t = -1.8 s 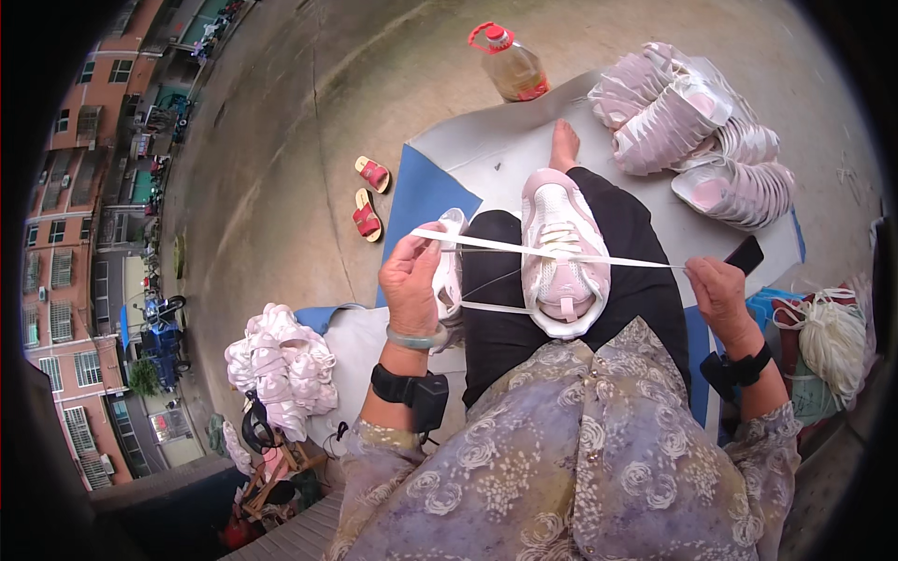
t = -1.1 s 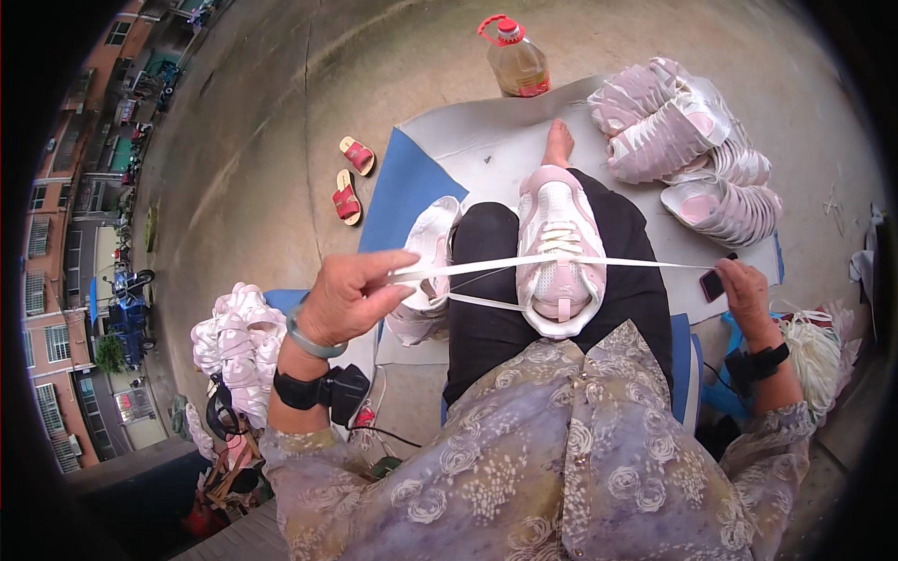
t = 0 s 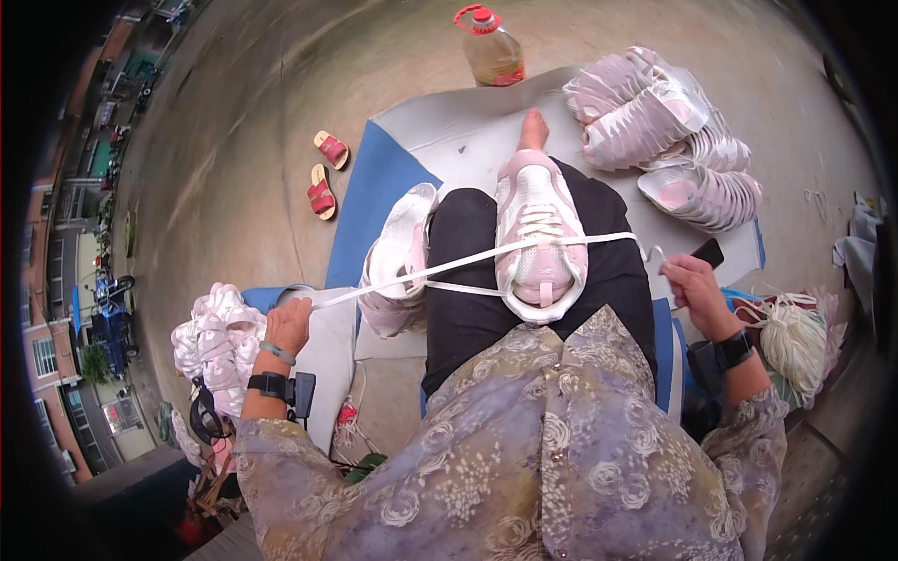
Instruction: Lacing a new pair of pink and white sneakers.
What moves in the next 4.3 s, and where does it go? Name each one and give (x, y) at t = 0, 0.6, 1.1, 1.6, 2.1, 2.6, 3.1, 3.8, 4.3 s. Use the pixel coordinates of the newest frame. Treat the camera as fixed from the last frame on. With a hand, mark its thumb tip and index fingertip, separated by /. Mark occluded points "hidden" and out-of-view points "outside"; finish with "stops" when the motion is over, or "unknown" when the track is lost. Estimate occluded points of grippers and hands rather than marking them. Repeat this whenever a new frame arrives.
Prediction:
white shoelace: (539, 240) (543, 242) (545, 244) (542, 243) (545, 242) (538, 240) (535, 225) (534, 226) (528, 219)
left hand: (305, 310)/(304, 310) (320, 304)/(320, 304) (336, 302)/(329, 304) (385, 279)/(383, 300) (440, 269)/(444, 282) (489, 256)/(486, 255) (506, 235)/(501, 236) (515, 235)/(503, 233) (517, 223)/(500, 222)
right hand: (665, 266)/(665, 275) (592, 239)/(593, 245) (589, 241)/(588, 245) (587, 240)/(585, 245) (582, 243)/(584, 249) (576, 252)/(579, 246) (547, 258)/(541, 248) (532, 254)/(530, 251) (530, 238)/(532, 238)

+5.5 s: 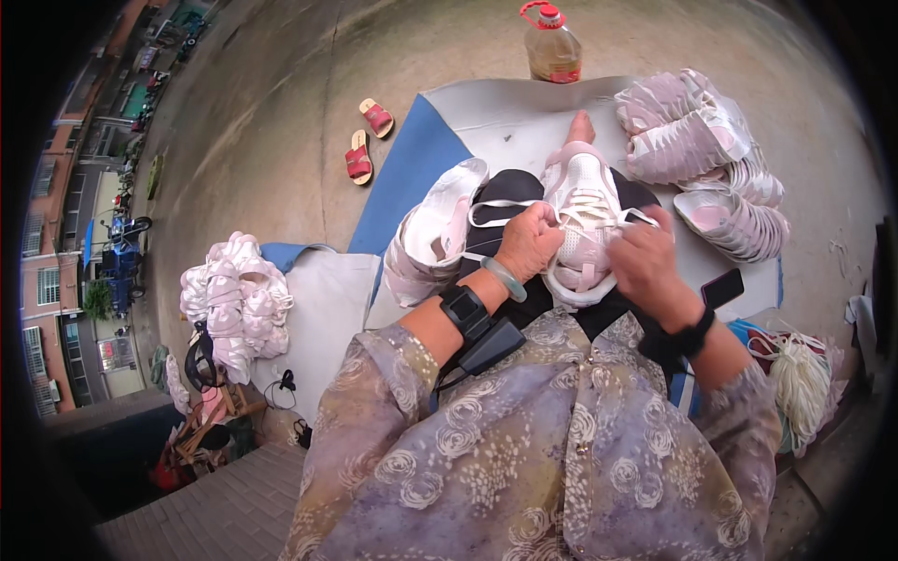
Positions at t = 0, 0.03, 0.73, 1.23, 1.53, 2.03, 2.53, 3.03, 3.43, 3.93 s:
white shoelace: (584, 219) (586, 220) (588, 226) (583, 226) (583, 223) (590, 224) (600, 228) (601, 224) (603, 234) (577, 234)
left hand: (562, 233)/(558, 225) (561, 233)/(556, 226) (556, 229)/(555, 214) (558, 212)/(561, 210) (556, 203)/(554, 217) (569, 217)/(565, 217) (591, 236)/(586, 234) (592, 243)/(587, 240) (585, 238)/(586, 238) (393, 267)/(392, 260)
right hand: (622, 252)/(626, 259) (636, 260)/(641, 269) (676, 293)/(679, 272) (638, 279)/(638, 257) (641, 267)/(644, 264) (657, 290)/(665, 284) (605, 257)/(613, 229) (609, 254)/(612, 239) (611, 257)/(623, 236) (612, 254)/(623, 229)

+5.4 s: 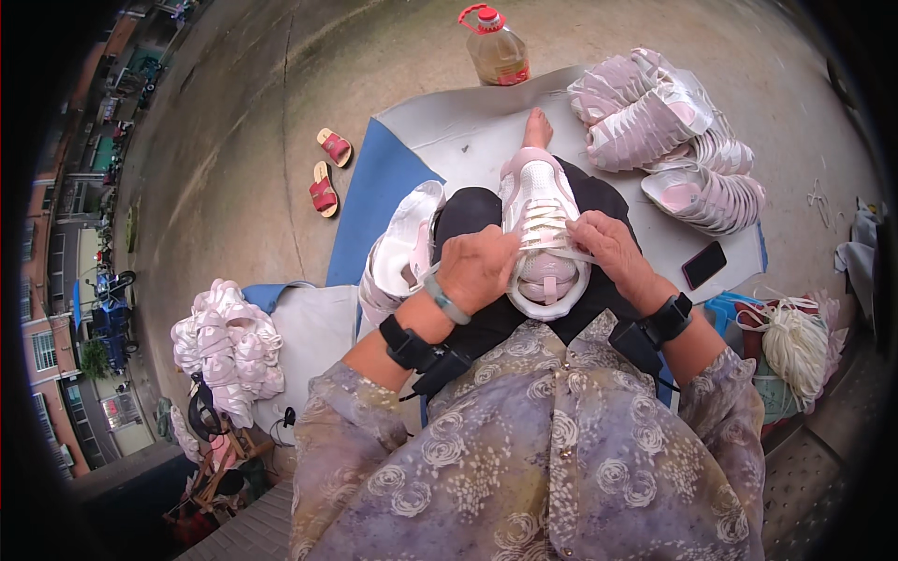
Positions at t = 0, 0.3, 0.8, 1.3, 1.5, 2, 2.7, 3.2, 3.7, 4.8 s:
left hand: (515, 257)/(505, 256) (472, 291)/(469, 293) (503, 294)/(501, 289) (522, 275)/(518, 241) (519, 282)/(521, 247) (521, 284)/(517, 251) (508, 255)/(504, 232) (507, 255)/(505, 235) (503, 247)/(501, 229) (510, 251)/(506, 233)
right hand: (572, 225)/(575, 243) (572, 251)/(573, 237) (581, 266)/(591, 255) (585, 274)/(588, 272) (580, 275)/(584, 274) (585, 251)/(583, 249) (567, 225)/(569, 222) (579, 239)/(569, 224) (567, 235)/(561, 227) (563, 235)/(562, 222)

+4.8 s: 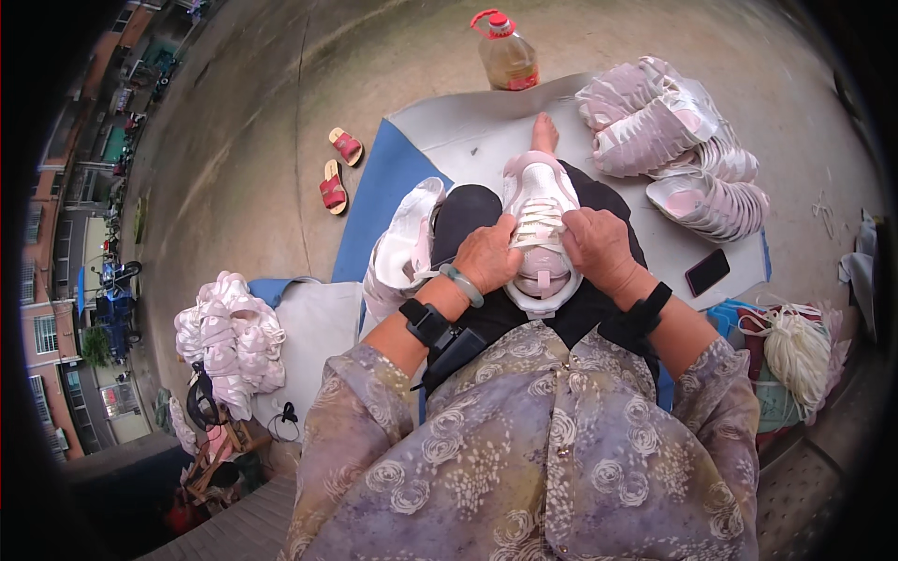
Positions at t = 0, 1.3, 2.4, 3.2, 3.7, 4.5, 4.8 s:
white shoelace: (540, 229) (558, 245) (548, 241) (542, 252) (548, 239) stops
left hand: (514, 247)/(511, 230) (515, 324)/(512, 322) (436, 260)/(440, 250) (354, 251)/(353, 259) (514, 249)/(515, 261) (507, 237)/(506, 248) (505, 252)/(503, 261)
right hand: (566, 232)/(565, 220) (584, 273)/(588, 247) (606, 273)/(601, 257) (721, 242)/(720, 250) (587, 253)/(580, 259) (587, 247)/(586, 252) (583, 255)/(588, 252)

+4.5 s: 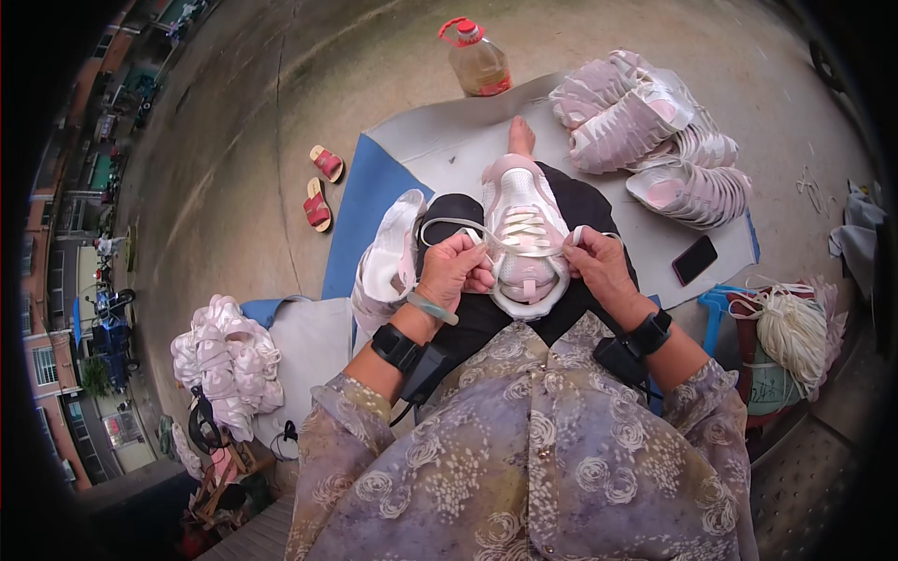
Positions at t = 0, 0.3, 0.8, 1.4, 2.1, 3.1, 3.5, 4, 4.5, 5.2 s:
white shoelace: (525, 244) (523, 244) (526, 242) (520, 235) (509, 211) (516, 217) (517, 218) (521, 229) (526, 232) (522, 237)
left hand: (483, 244)/(482, 255) (483, 259)/(481, 268) (486, 252)/(487, 258) (499, 252)/(490, 248) (501, 246)/(487, 240) (502, 252)/(492, 240) (496, 250)/(494, 237) (494, 255)/(495, 238) (494, 236)/(484, 229) (489, 225)/(497, 233)
right hand: (564, 247)/(563, 251) (560, 255)/(564, 251) (563, 258)/(572, 261) (521, 271)/(517, 275) (514, 241)/(515, 234) (517, 248)/(511, 250) (515, 249)/(509, 251) (553, 262)/(558, 274) (646, 293)/(649, 285) (600, 295)/(603, 293)

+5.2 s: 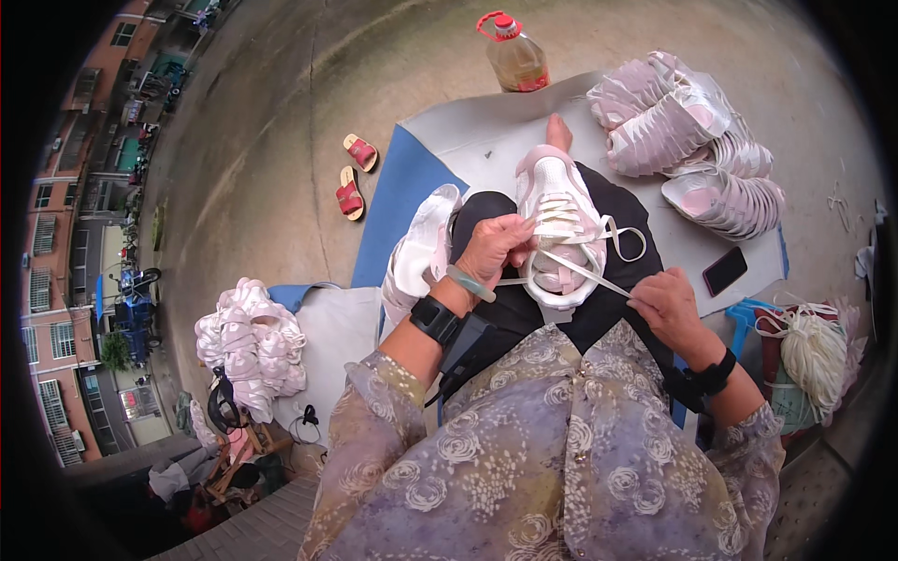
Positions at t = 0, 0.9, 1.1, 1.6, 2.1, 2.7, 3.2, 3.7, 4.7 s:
white shoelace: (560, 238) (574, 226) (572, 226) (578, 232) (556, 240) (558, 256) stops
left hand: (527, 224)/(534, 233) (572, 257)/(572, 252) (572, 257)/(571, 249) (578, 254)/(574, 253) (423, 295)/(419, 295) (499, 285)/(496, 263) (497, 270)/(494, 271) (530, 238)/(518, 246) (443, 225)/(439, 227)
right hand: (633, 304)/(636, 302) (590, 265)/(596, 233) (586, 263)/(590, 237) (593, 259)/(595, 245) (597, 261)/(601, 239) (600, 293)/(615, 269) (628, 281)/(629, 282) (592, 239)/(595, 240) (602, 223)/(606, 242)

